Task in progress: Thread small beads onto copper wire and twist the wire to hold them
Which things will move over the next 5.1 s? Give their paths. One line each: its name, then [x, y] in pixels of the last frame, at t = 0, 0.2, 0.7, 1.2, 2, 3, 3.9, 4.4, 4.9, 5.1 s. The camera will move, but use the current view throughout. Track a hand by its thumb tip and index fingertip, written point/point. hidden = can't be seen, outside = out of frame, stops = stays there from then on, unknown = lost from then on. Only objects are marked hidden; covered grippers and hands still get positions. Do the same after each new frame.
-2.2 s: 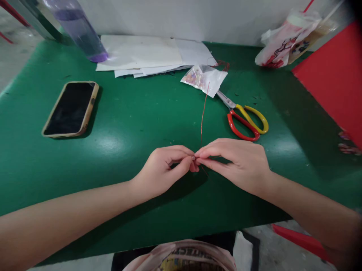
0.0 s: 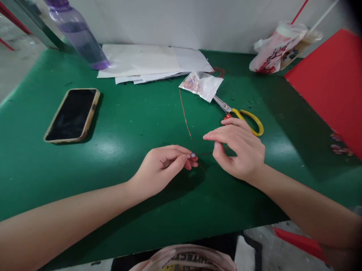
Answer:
copper wire with beads: [193, 156] [192, 154] [189, 149] [187, 151] [142, 146] [144, 123] [136, 131] stops
small plastic bag of beads: [201, 85] [201, 85] [201, 85] [201, 85] [201, 85] [201, 85] [201, 84] [198, 77] [184, 77] [182, 84]
left hand: [186, 156]/[193, 171] [186, 155]/[191, 170] [183, 149]/[186, 166] [179, 152]/[182, 165] [142, 138]/[131, 147] [180, 131]/[176, 137] [177, 136]/[172, 143] [170, 136]/[171, 143] [167, 136]/[171, 143] [167, 136]/[171, 143]
right hand: [218, 143]/[207, 141] [222, 137]/[210, 136] [229, 123]/[218, 121] [217, 161]/[207, 148] [187, 140]/[182, 141] [190, 131]/[189, 134] [223, 82]/[222, 81] [212, 70]/[210, 72] [185, 79]/[185, 80] [185, 86]/[186, 86]

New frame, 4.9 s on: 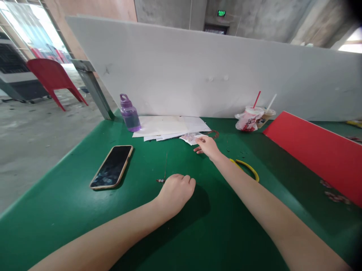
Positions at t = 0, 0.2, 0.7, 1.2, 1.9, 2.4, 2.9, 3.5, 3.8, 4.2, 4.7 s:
small plastic bag of beads: [192, 139] [191, 142] [196, 158] stops
small pale bead: hidden hidden hidden hidden hidden [210, 164] [199, 184] [202, 181] stops
right hand: [194, 142]/[194, 141] [194, 146]/[194, 145] [201, 164]/[199, 159] [200, 165]/[199, 162] [204, 165]/[202, 163] [210, 166]/[209, 164] [201, 187]/[201, 185] [203, 184]/[203, 182] stops

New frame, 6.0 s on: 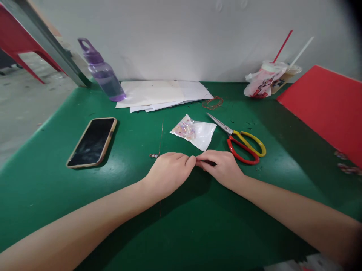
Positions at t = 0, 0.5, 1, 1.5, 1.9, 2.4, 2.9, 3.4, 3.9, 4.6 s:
copper wire with beads: [157, 156] [156, 157] [154, 155] [154, 155] [155, 184] [162, 154] [163, 151] [185, 170] stops
small pale bead: hidden [195, 160] hidden hidden hidden [169, 154] [169, 154] [192, 170] [191, 170] hidden
left hand: [187, 163]/[188, 166] [189, 163]/[184, 166] [190, 162]/[189, 162] [192, 166]/[191, 165] [178, 160]/[178, 161] [164, 147]/[165, 143] [159, 150]/[162, 146] [181, 172]/[183, 170] [184, 172]/[185, 172] [185, 171]/[183, 174]
right hand: [198, 163]/[195, 162] [200, 164]/[198, 163] [201, 164]/[199, 165] [203, 168]/[201, 168] [204, 169]/[204, 169] [205, 169]/[206, 168] [201, 169]/[195, 164] [197, 174]/[194, 170] [196, 173]/[193, 171] [193, 170]/[190, 171]

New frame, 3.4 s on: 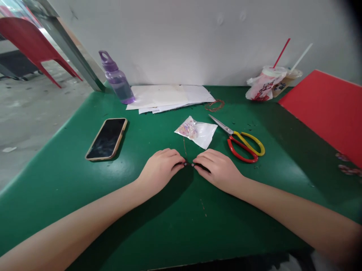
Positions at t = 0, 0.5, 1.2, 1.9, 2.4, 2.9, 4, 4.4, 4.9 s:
left hand: [183, 165]/[185, 163] [186, 165]/[187, 166] [187, 165]/[185, 168] [187, 165]/[182, 170] [186, 165]/[186, 166] [184, 162]/[185, 164] [185, 165]/[184, 166] [184, 165]/[184, 167] [184, 165]/[186, 163]
right hand: [198, 167]/[195, 164] [196, 166]/[194, 165] [194, 164]/[191, 165] [193, 163]/[191, 165] [193, 163]/[192, 165] [193, 163]/[192, 166] [193, 166]/[194, 168] stops

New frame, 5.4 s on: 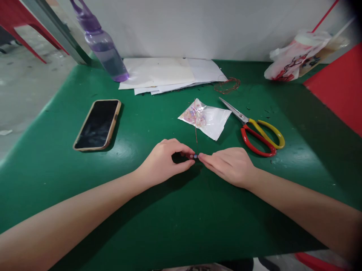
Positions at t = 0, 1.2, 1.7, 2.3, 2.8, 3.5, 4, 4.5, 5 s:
copper wire with beads: [196, 157] [201, 164] [201, 160] [201, 154] stops
left hand: [193, 161]/[195, 157] [200, 165]/[196, 166] [200, 163]/[199, 162] [198, 156]/[198, 151] [189, 142]/[199, 156] [199, 158]/[200, 152] [198, 156]/[201, 150] stops

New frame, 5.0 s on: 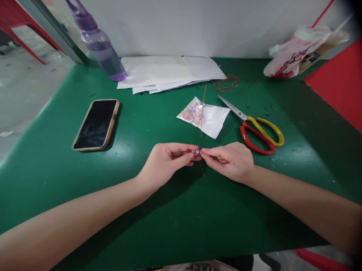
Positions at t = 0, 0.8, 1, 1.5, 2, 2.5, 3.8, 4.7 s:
copper wire with beads: [198, 152] [198, 157] [198, 156] [198, 159] [199, 156] [199, 160] stops
left hand: [196, 154]/[200, 149] [198, 160]/[198, 155] [198, 160]/[199, 155] [198, 164]/[198, 158] [202, 169]/[197, 147] [201, 165]/[200, 162] [204, 164]/[202, 161] [203, 163]/[206, 165]
right hand: [205, 154]/[204, 155] [204, 162]/[203, 160] [204, 160]/[202, 159] [204, 164]/[201, 162] [206, 160]/[202, 155] [206, 164]/[201, 158] [207, 162]/[204, 156] [206, 164]/[206, 162]

